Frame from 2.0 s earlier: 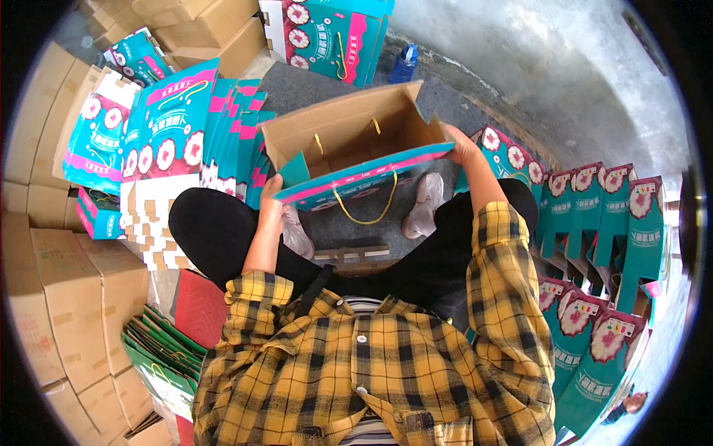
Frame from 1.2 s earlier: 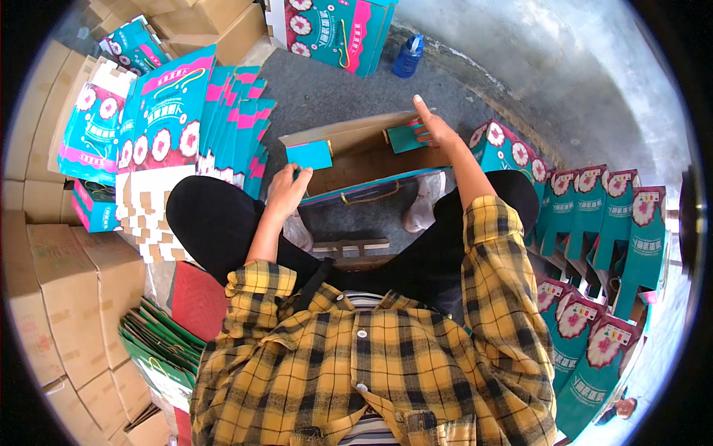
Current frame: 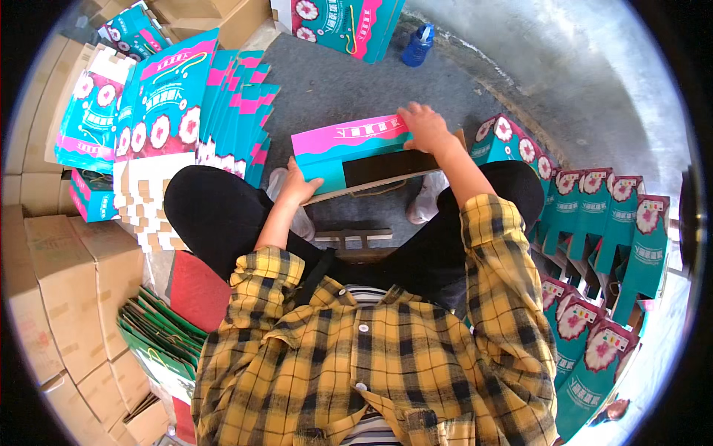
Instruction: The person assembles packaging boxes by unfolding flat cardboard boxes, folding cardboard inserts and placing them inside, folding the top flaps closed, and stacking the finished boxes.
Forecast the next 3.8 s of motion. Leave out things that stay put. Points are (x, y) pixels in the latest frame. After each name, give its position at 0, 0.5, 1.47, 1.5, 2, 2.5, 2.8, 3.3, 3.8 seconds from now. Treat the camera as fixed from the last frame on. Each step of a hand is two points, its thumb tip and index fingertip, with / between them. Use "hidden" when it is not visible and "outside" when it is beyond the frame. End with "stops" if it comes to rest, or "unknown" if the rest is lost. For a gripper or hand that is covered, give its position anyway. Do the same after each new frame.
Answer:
teal and pink gift box: (365, 158) (367, 154) (375, 140) (379, 135) (489, 102) (526, 162) (539, 159) (536, 155) (528, 143)
left hand: (322, 177)/(294, 150) (321, 177)/(297, 148) (321, 153)/(315, 157) (321, 153)/(316, 156) (422, 124)/(412, 111) (486, 181)/(484, 155) (503, 173)/(500, 156) (456, 220)/(451, 197) (286, 158)/(289, 137)
right hand: (408, 139)/(407, 108) (411, 160)/(419, 147) (421, 123)/(444, 108) (423, 119)/(447, 101) (540, 119)/(561, 107) (539, 221)/(546, 228) (533, 192)/(552, 189) (503, 160)/(527, 148) (527, 126)/(513, 114)

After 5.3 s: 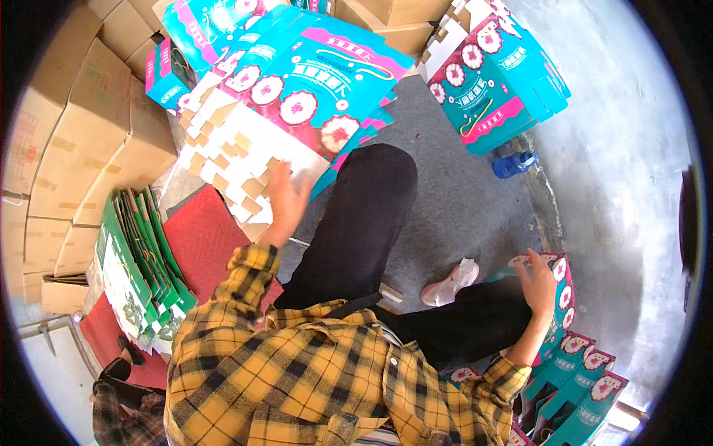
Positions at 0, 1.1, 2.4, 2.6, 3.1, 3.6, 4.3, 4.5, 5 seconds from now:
teal and pink gift box: (301, 100) (305, 52) (466, 231) (480, 217) (489, 211) (497, 212) (502, 224) (500, 226) (497, 236)
left hand: (312, 180)/(302, 162) (297, 75)/(296, 69) (479, 159)/(504, 154) (487, 187)/(485, 128) (478, 203)/(491, 168) (439, 223)/(479, 212) (445, 253)/(481, 228) (446, 261)/(477, 232) (436, 273)/(458, 247)
right hand: (522, 262)/(532, 248) (527, 271)/(539, 259) (491, 229)/(486, 232) (508, 208)/(496, 220) (512, 205)/(502, 211) (535, 200)/(528, 205) (543, 207)/(547, 186) (540, 201)/(547, 183) (536, 193)/(533, 196)

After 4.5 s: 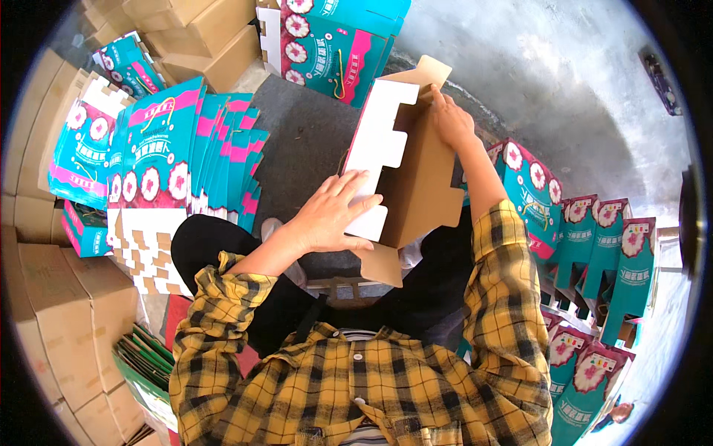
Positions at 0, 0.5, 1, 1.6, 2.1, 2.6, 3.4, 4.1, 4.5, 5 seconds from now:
teal and pink gift box: (407, 165) (410, 177) (397, 173) (375, 170) (372, 170) (370, 170) (357, 191) (355, 146) (361, 177) (364, 180)
left hand: (368, 240)/(379, 192) (361, 259)/(371, 219) (402, 251)/(405, 223) (335, 202)/(331, 184) (367, 222)/(349, 193) (367, 220)/(351, 196) (278, 196)/(298, 190) (260, 188)/(273, 178) (269, 197)/(278, 189) (324, 192)/(307, 189)
right hand: (440, 108)/(436, 86) (428, 105)/(431, 108) (423, 131)/(433, 108) (431, 130)/(439, 133) (404, 184)/(390, 154) (409, 191)/(395, 165) (437, 105)/(422, 132) (462, 107)/(438, 126) (428, 148)/(423, 152) (410, 162)/(412, 159)

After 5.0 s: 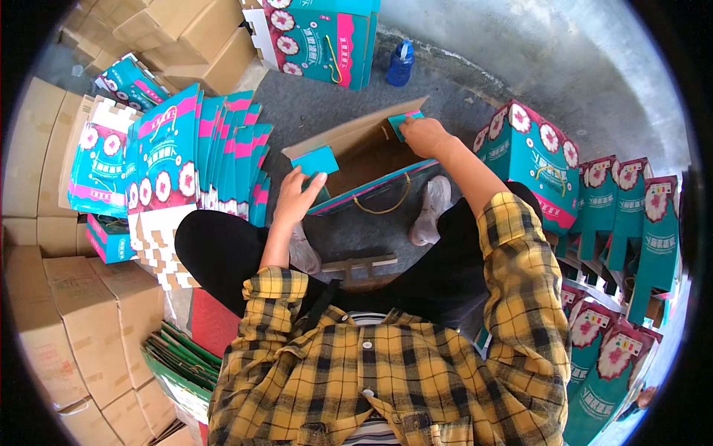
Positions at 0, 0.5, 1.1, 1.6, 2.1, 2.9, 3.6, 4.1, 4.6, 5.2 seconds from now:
teal and pink gift box: (362, 158) (364, 159) (369, 160) (367, 164) (367, 167) (365, 165) (370, 165) (489, 104) (559, 149) (552, 143)
left hand: (321, 174)/(308, 174) (320, 176)/(307, 173) (312, 176)/(310, 174) (290, 181)/(296, 170) (329, 190)/(306, 167) (321, 190)/(307, 174) (317, 176)/(314, 179) (429, 138)/(409, 102) (522, 169)/(518, 166) (473, 250)/(463, 203)
right hand: (409, 136)/(410, 132) (407, 127)/(415, 130) (409, 99)/(422, 106) (418, 144)/(409, 112) (410, 148)/(395, 115) (414, 157)/(419, 163) (414, 144)/(430, 135) (557, 139)/(569, 122) (585, 223)/(595, 225) (515, 176)/(500, 168)

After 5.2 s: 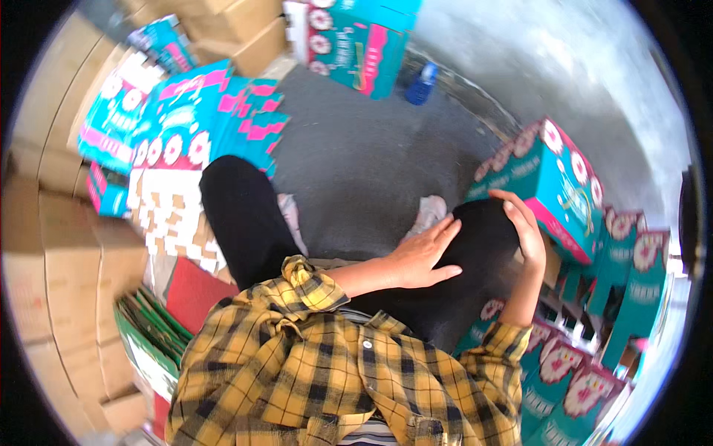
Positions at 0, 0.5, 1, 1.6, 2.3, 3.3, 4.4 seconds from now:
teal and pink gift box: (178, 128) (175, 138) (191, 130) (184, 134) (184, 134) (173, 142) (401, 175)
left hand: (456, 266)/(455, 219) (197, 196)/(198, 189) (196, 167)/(204, 164) (198, 168)/(207, 161) (198, 169)/(206, 159) (159, 171)/(164, 165) (368, 255)/(368, 221)
right hand: (508, 201)/(495, 193) (491, 179)/(487, 173) (516, 168)/(536, 151) (618, 162)/(631, 174) (655, 182)/(664, 201) (575, 143)/(583, 130) (422, 139)/(404, 143)

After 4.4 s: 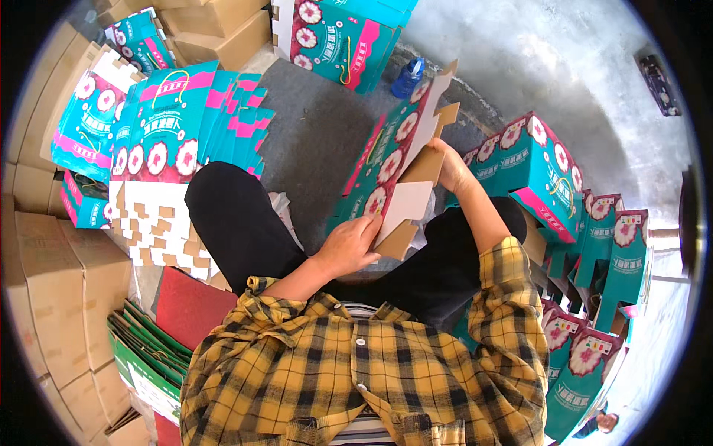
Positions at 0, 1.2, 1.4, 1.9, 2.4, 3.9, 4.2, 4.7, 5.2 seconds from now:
teal and pink gift box: (396, 167) (380, 148) (386, 147) (399, 171) (410, 172) (385, 137) (379, 149) (387, 154) (389, 159)
left hand: (378, 248)/(379, 215) (325, 143)/(325, 134) (334, 149)/(331, 140) (396, 155)/(402, 136) (335, 125)/(341, 116) (343, 186)/(352, 157) (354, 213)/(364, 175) (363, 227)/(372, 187) (366, 236)/(364, 198)
right hand: (426, 134)/(407, 137) (423, 124)/(417, 125) (423, 126)/(415, 131) (438, 132)/(444, 99) (439, 131)/(441, 130) (418, 110)/(419, 123) (411, 116)/(416, 114) (401, 99)/(402, 77) (411, 88)/(403, 83)

